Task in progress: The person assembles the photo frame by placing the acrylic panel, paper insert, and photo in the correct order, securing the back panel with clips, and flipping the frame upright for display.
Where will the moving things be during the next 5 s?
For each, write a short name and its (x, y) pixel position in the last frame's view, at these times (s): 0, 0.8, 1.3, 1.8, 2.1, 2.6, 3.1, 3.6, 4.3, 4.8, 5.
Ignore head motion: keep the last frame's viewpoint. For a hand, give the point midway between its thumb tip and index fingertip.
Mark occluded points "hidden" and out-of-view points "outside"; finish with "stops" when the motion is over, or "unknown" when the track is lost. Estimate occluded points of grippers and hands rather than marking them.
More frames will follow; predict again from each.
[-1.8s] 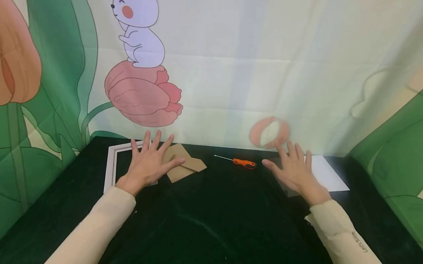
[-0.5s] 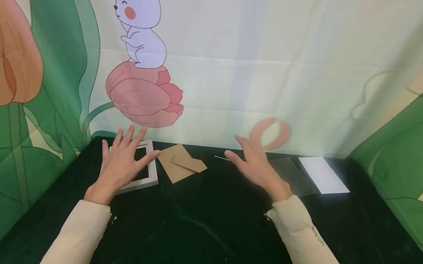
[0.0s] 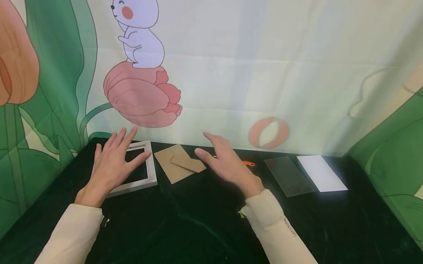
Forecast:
left hand: (148, 139) (123, 132) (122, 133) (120, 136) (117, 140) (116, 149) (116, 156) (118, 160) (117, 162) (116, 156) (116, 155)
right hand: (202, 141) (164, 143) (157, 144) (155, 147) (156, 154) (158, 162) (156, 168) (156, 168) (154, 169) (155, 165) (156, 163)

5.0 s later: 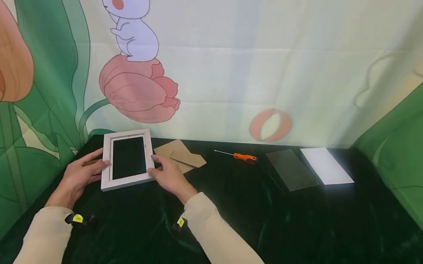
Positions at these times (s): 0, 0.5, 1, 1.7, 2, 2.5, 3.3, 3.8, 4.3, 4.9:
white photo frame: (128, 158) (130, 156) (132, 157) (135, 152) (135, 151) (140, 149) (148, 146) (159, 147) (171, 150) (182, 153)
left hand: (116, 152) (116, 149) (118, 149) (120, 144) (121, 143) (124, 142) (130, 138) (139, 138) (152, 142) (161, 144)
right hand: (155, 160) (156, 157) (159, 154) (162, 148) (163, 146) (167, 142) (175, 139) (185, 141) (196, 143) (206, 147)

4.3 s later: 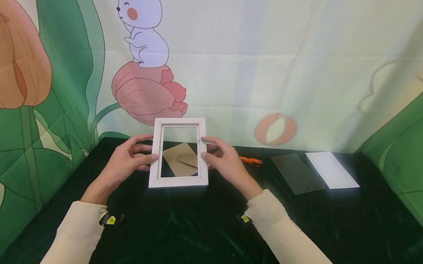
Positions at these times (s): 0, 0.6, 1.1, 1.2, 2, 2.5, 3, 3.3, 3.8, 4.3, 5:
white photo frame: (179, 152) (190, 154) (200, 160) (202, 161) (223, 172) (228, 178) (231, 183) (232, 184) (233, 187) (234, 189) (233, 192)
left hand: (160, 144) (169, 146) (179, 151) (182, 153) (202, 164) (207, 169) (210, 173) (212, 175) (213, 177) (214, 178) (214, 181)
right hand: (203, 146) (213, 149) (221, 152) (223, 152) (241, 160) (246, 166) (248, 170) (249, 171) (249, 173) (250, 174) (251, 177)

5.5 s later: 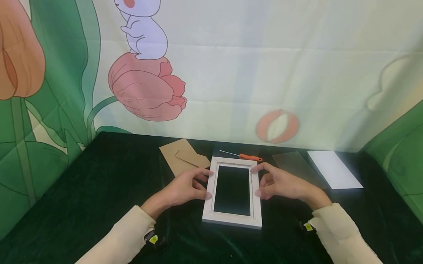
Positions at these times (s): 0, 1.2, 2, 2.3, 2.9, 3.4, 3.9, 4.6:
right hand: (250, 177) (251, 177) (251, 177) (252, 177) (254, 174) (260, 167) (265, 163) (279, 155)

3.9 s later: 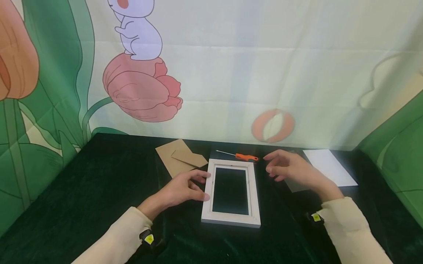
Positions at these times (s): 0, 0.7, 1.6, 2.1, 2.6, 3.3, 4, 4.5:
right hand: (261, 162) (275, 154) (288, 150) (293, 152) (299, 153) (296, 159) (293, 164) (293, 163)

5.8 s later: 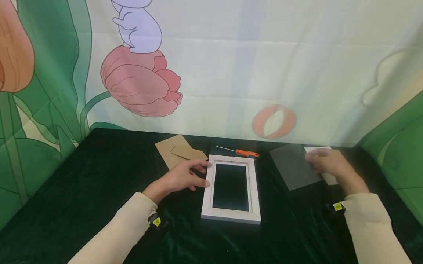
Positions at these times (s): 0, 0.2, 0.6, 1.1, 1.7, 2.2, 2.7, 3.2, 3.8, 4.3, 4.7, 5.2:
clear acrylic panel: (295, 166) (296, 166) (295, 161) (290, 153) (276, 149) (267, 149) (256, 153) (245, 159) (237, 166) (232, 172) (231, 175) (231, 176)
right hand: (300, 153) (300, 153) (301, 147) (296, 143) (287, 142) (280, 141) (270, 145) (259, 152) (250, 158) (247, 163) stops

